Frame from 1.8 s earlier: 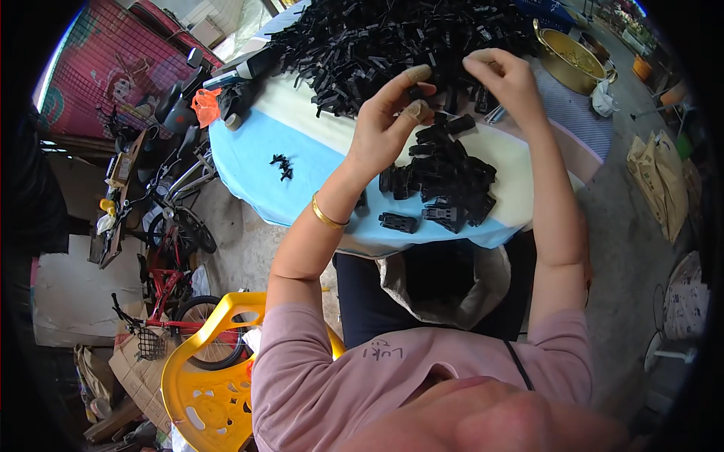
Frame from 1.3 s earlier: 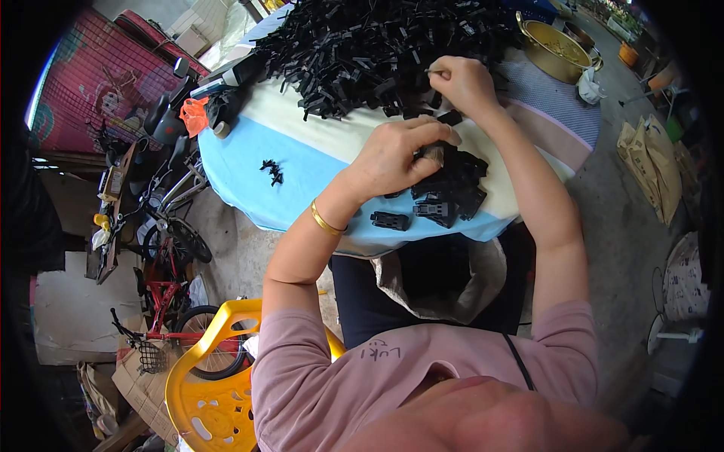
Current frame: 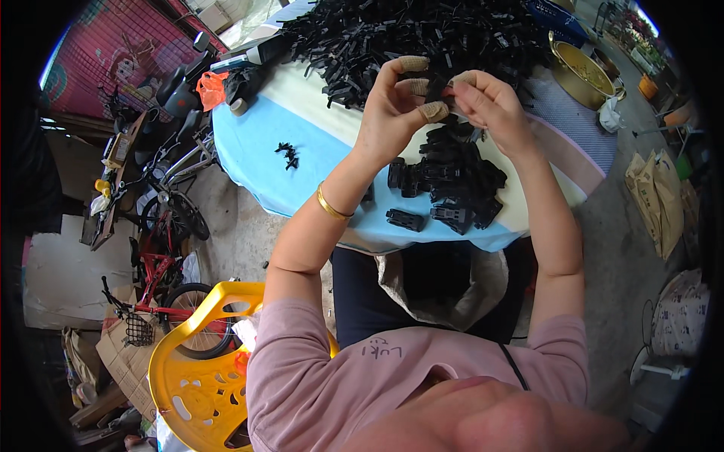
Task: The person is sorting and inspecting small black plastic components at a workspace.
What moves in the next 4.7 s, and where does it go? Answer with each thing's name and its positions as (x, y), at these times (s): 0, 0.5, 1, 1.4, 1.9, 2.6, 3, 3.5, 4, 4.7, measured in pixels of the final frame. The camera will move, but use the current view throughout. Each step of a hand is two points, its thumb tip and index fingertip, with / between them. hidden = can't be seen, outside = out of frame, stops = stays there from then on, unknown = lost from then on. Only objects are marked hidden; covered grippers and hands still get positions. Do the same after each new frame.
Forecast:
black plastic clip: (436, 88) (433, 94) (417, 76) (460, 119) (431, 94) (455, 123) (455, 123) hidden hidden hidden
thin metal pin tool: (449, 93) (448, 92) (447, 92) (462, 95) (442, 89) (489, 86) (508, 86) (483, 88) (447, 92) (452, 91)
left hand: (442, 108)/(425, 66) (435, 105)/(430, 82) (404, 76)/(408, 56) (454, 112)/(462, 87) (441, 108)/(436, 78) (465, 151)/(469, 102) (459, 137)/(462, 96) (452, 121)/(442, 65) (450, 110)/(443, 83) (437, 110)/(415, 60)
right hand: (458, 89)/(451, 93) (445, 95)/(440, 104) (443, 105)/(443, 93) (448, 103)/(456, 93) (449, 93)/(439, 98) (513, 68)/(514, 59) (503, 91)/(508, 88) (451, 107)/(446, 109) (448, 100)/(441, 101) (440, 106)/(438, 90)

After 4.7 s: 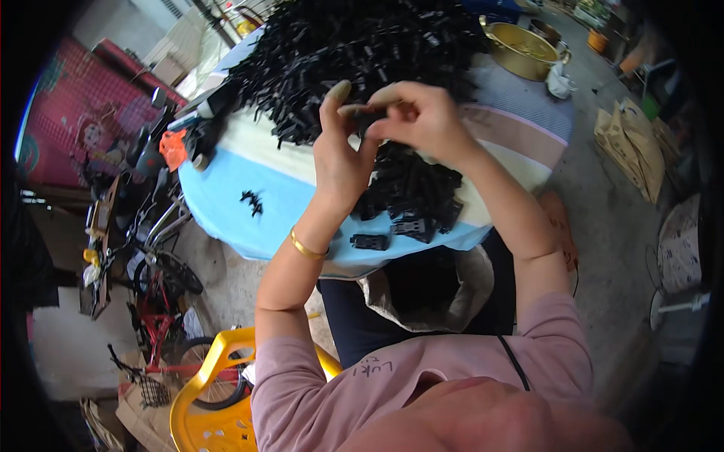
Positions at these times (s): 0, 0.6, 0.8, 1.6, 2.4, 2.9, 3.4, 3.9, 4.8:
black plastic clip: (368, 118) (390, 133) (378, 116) (390, 130) hidden hidden hidden hidden hidden
black plastic clip: hidden hidden hidden hidden (365, 107) (365, 116) (365, 120) (368, 121) (390, 132)
thin metal pin tool: (387, 107) (390, 105) (391, 104) hidden hidden hidden hidden hidden (401, 113)
left hand: (378, 129)/(345, 87) (386, 142)/(382, 134) (383, 132)/(373, 125) (399, 142)/(384, 107) (366, 115)/(370, 83) (384, 127)/(366, 100) (382, 127)/(371, 110) (380, 130)/(356, 87) (389, 140)/(381, 138)
right hand: (378, 125)/(373, 110) (394, 126)/(380, 120) (400, 107)/(392, 105) (438, 84)/(434, 76) (390, 134)/(382, 123) (386, 110)/(376, 114) (384, 118)/(378, 122) (376, 126)/(375, 110) (395, 125)/(385, 118)

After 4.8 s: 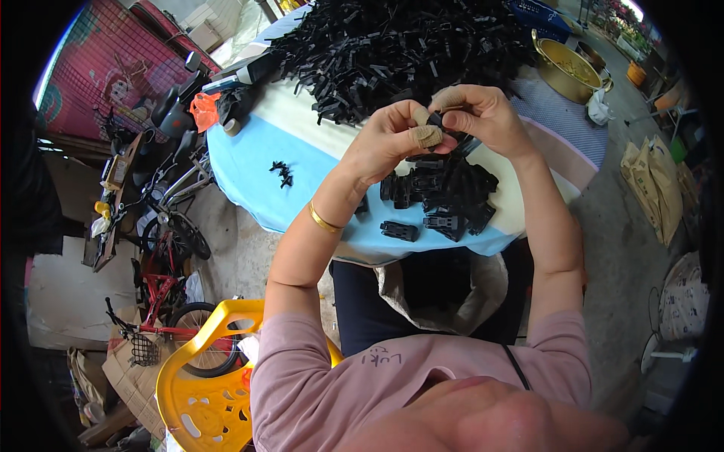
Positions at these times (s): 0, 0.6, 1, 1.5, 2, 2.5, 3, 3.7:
black plastic clip: (437, 124) (421, 105) (420, 106) (434, 148) hidden hidden hidden hidden
black plastic clip: hidden hidden hidden (479, 111) (435, 96) (406, 94) (412, 101) (418, 109)
thin metal pin tool: (450, 108) (430, 108) (463, 108) (492, 109) (454, 92) (444, 100) (426, 98) (432, 103)
left hand: (436, 132)/(427, 129) (428, 118)/(414, 106) (425, 118)/(418, 97) (457, 170)/(464, 134) (443, 133)/(418, 68) (417, 106)/(404, 75) (423, 111)/(414, 90) (437, 129)/(414, 80)
right hand: (443, 119)/(434, 110) (437, 109)/(433, 109) (433, 109)/(432, 115) (491, 115)/(480, 98) (443, 101)/(438, 91) (438, 110)/(421, 86) (432, 102)/(422, 102) (422, 118)/(424, 105)

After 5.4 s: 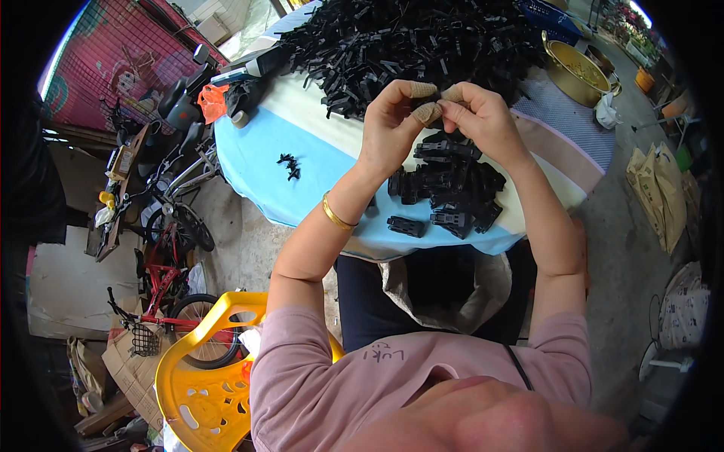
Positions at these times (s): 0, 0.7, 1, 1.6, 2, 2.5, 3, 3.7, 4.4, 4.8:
black plastic clip: hidden hidden hidden (409, 99) (396, 77) (428, 86) (422, 96) (423, 92) (422, 101) (450, 93)
thin metal pin tool: hidden hidden (467, 90) hidden hidden hidden (436, 95) (439, 90) (439, 98) (476, 77)
left hand: (434, 110)/(431, 91) (431, 108)/(429, 88) (461, 159)/(462, 116) (409, 108)/(413, 86) (404, 88)/(404, 70) (438, 113)/(432, 71) (438, 110)/(428, 83) (428, 101)/(424, 77) (439, 113)/(429, 88) (429, 107)/(430, 79)
right hand: (442, 103)/(441, 107) (442, 101)/(443, 109) (458, 100)/(460, 91) (452, 136)/(462, 128) (445, 91)/(446, 80) (433, 103)/(436, 94) (440, 94)/(432, 98) (445, 88)/(437, 93) (427, 109)/(431, 99) (463, 86)/(459, 77)

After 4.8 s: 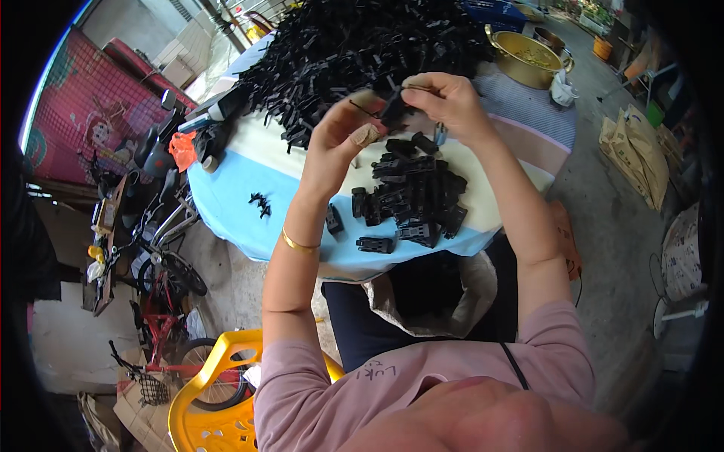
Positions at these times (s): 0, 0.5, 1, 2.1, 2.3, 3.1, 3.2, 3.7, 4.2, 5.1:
black plastic clip: (394, 110) (385, 126) (375, 118) hidden hidden hidden hidden hidden hidden hidden
thin metal pin tool: (417, 88) (401, 111) hidden hidden hidden (408, 109) (409, 111) (391, 115) (396, 113) (407, 109)
left hand: (374, 128)/(373, 100) (379, 133)/(379, 129) (380, 128)/(372, 110) (381, 119)/(393, 105) (379, 112)/(387, 94) (402, 136)/(384, 91) (402, 136)/(387, 93) (380, 122)/(377, 101) (386, 124)/(381, 104) (402, 128)/(402, 103)
right hand: (406, 99)/(402, 91) (393, 117)/(387, 109) (390, 117)/(389, 123) (398, 100)/(400, 94) (393, 127)/(386, 106) (396, 115)/(398, 113) (395, 118)/(399, 118) (396, 113)/(392, 117) (398, 119)/(394, 126) (391, 117)/(399, 109)

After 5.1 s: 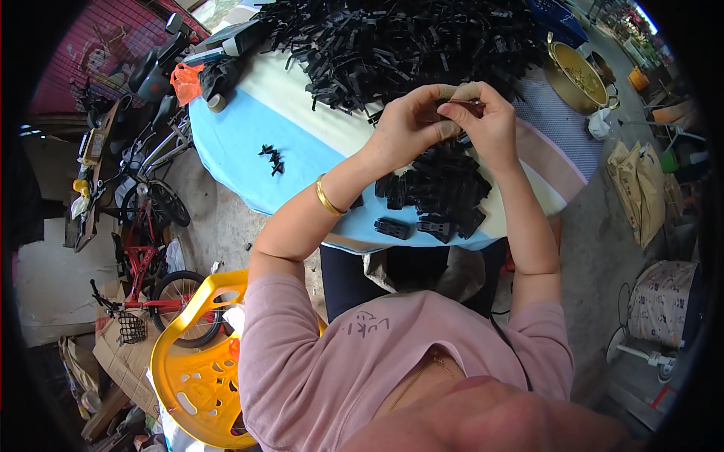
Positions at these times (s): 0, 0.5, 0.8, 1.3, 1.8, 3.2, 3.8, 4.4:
black plastic clip: (441, 112) (433, 98) (430, 104) (429, 126) (435, 128) hidden hidden hidden
thin metal pin tool: (462, 103) (448, 99) (451, 101) (456, 104) (461, 108) hidden (465, 119) (451, 99)
left hand: (452, 122)/(458, 94) (439, 112)/(439, 87) (439, 111)/(439, 89) (411, 132)/(429, 113) (430, 96)/(435, 78) (436, 110)/(436, 94) (418, 87)/(431, 66) (447, 115)/(440, 89)
right hand: (443, 106)/(453, 100) (452, 104)/(442, 102) (447, 106)/(440, 110) (460, 103)/(452, 98) (442, 115)/(444, 105) (446, 106)/(439, 106) (450, 135)/(454, 121) (457, 104)/(448, 99)

